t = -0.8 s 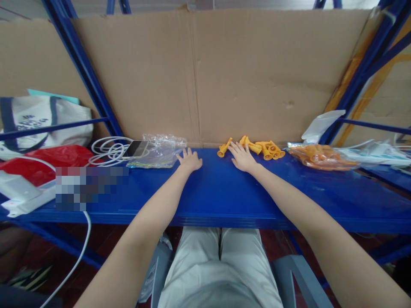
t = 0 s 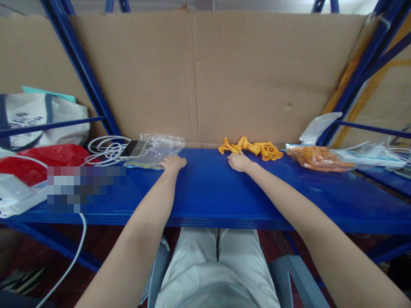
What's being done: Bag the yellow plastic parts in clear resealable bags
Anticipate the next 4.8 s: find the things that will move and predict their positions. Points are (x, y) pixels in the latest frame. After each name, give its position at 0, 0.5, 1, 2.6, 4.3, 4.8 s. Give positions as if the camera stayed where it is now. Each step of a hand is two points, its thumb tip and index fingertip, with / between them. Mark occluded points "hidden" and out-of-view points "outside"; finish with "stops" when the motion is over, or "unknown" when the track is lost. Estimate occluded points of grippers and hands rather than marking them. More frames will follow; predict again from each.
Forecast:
clear resealable bag with colorful header: (159, 151) (160, 152) (180, 151) (194, 160) (214, 165) (220, 163)
yellow plastic part: hidden hidden (243, 155) (228, 160) (215, 167) (217, 164)
left hand: (183, 157)/(176, 156) (186, 158)/(182, 157) (189, 157)/(192, 154) (207, 161)/(203, 156) (191, 145)/(193, 147) (191, 146)/(197, 150)
right hand: (228, 160)/(227, 162) (236, 159)/(234, 152) (240, 157)/(242, 152) (233, 161)/(230, 162) (221, 167)/(216, 164) (222, 165)/(223, 167)

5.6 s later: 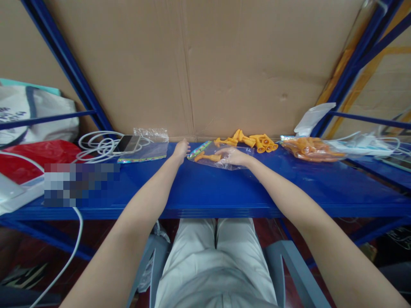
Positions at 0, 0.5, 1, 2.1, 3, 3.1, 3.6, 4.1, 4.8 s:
clear resealable bag with colorful header: (216, 156) (214, 155) (212, 157) (210, 158) (206, 155) stops
left hand: (184, 139)/(190, 144) (183, 138)/(188, 142) (207, 147)/(209, 142) (209, 152)/(211, 148) (206, 149)/(207, 154) stops
right hand: (218, 162)/(213, 157) (218, 161)/(211, 153) (215, 163)/(207, 154) (213, 159)/(207, 158) (238, 150)/(234, 140) (237, 149)/(234, 139) (236, 151)/(230, 143) (235, 148)/(228, 139) (235, 150)/(228, 151)

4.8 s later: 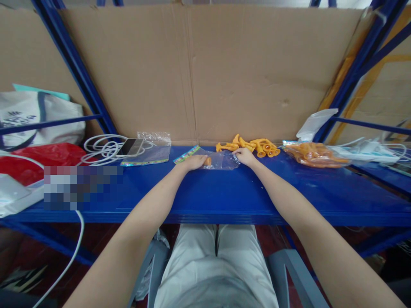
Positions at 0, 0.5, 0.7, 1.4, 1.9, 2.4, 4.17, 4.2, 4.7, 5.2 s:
yellow plastic part: hidden hidden hidden (241, 142) (244, 151) (246, 153) (224, 159) (224, 159) (223, 158) (220, 160)
left hand: (207, 155)/(207, 157) (207, 155)/(206, 157) (207, 155)/(207, 158) (207, 155)/(207, 157) (207, 155)/(206, 157) (207, 155)/(206, 157) (195, 150)/(193, 146) (193, 150)/(191, 146) (200, 159)/(201, 151) (206, 152)/(211, 156)
right hand: (237, 154)/(229, 155) (236, 154)/(230, 143) (234, 153)/(228, 143) (240, 135)/(238, 133) (242, 147)/(240, 146) (245, 152)/(251, 158) (229, 162)/(226, 160) (229, 162)/(226, 161) (227, 162)/(224, 159) (223, 164)/(217, 161)

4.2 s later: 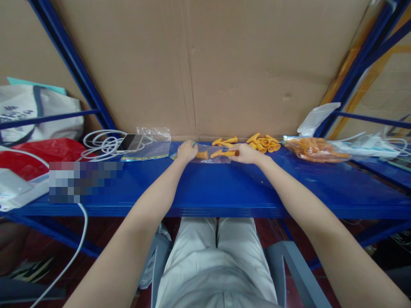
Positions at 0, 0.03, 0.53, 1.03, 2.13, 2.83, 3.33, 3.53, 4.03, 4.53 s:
clear resealable bag with colorful header: (203, 154) (203, 154) (209, 157) (212, 158) (213, 157) (214, 157) (212, 154) stops
yellow plastic part: (201, 156) (201, 156) (206, 159) (209, 162) (214, 161) (211, 160) (206, 158) stops
yellow plastic part: (224, 154) (224, 154) (223, 154) (220, 156) (217, 152) (212, 152) (210, 151) stops
yellow plastic part: hidden hidden hidden hidden hidden hidden hidden hidden (245, 152) (249, 142)
left hand: (195, 146)/(193, 142) (193, 145)/(191, 142) (200, 154)/(201, 146) (206, 148)/(212, 151) (207, 154)/(211, 153) (207, 153)/(209, 153) (200, 150)/(200, 153) (197, 149)/(196, 151) stops
right hand: (230, 157)/(226, 155) (229, 158)/(227, 156) (228, 158)/(224, 155) (223, 159)/(217, 156) (223, 154)/(224, 159) (222, 160)/(218, 162) (258, 134)/(257, 137) (247, 151)/(246, 151) (246, 156)/(247, 158) (253, 148)/(251, 143)

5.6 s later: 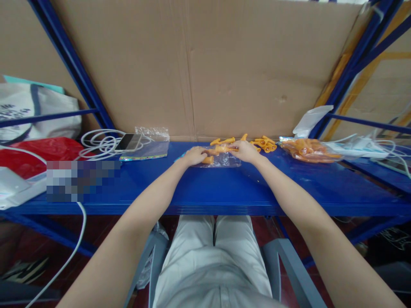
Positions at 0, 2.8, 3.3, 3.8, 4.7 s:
yellow plastic part: (223, 149) (215, 150) (215, 150) stops
right hand: (230, 151)/(225, 149) (222, 158)/(218, 147) (221, 158)/(221, 151) (218, 160)/(218, 163) (211, 164)/(208, 166)

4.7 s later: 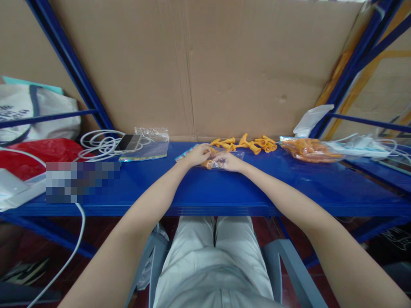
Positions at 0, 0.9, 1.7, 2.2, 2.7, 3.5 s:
yellow plastic part: (254, 148) (254, 148) (254, 148) (252, 146) (258, 135) (245, 138)
left hand: (209, 152)/(211, 156) (210, 155)/(208, 155) (208, 153)/(207, 153) (209, 154)/(206, 154) (209, 154)/(205, 153) (204, 152)/(202, 152)
right hand: (211, 164)/(208, 166) (225, 155)/(219, 158) (222, 159)/(215, 160) (251, 148)/(250, 144) (255, 134)/(258, 129) (244, 147)/(242, 146)

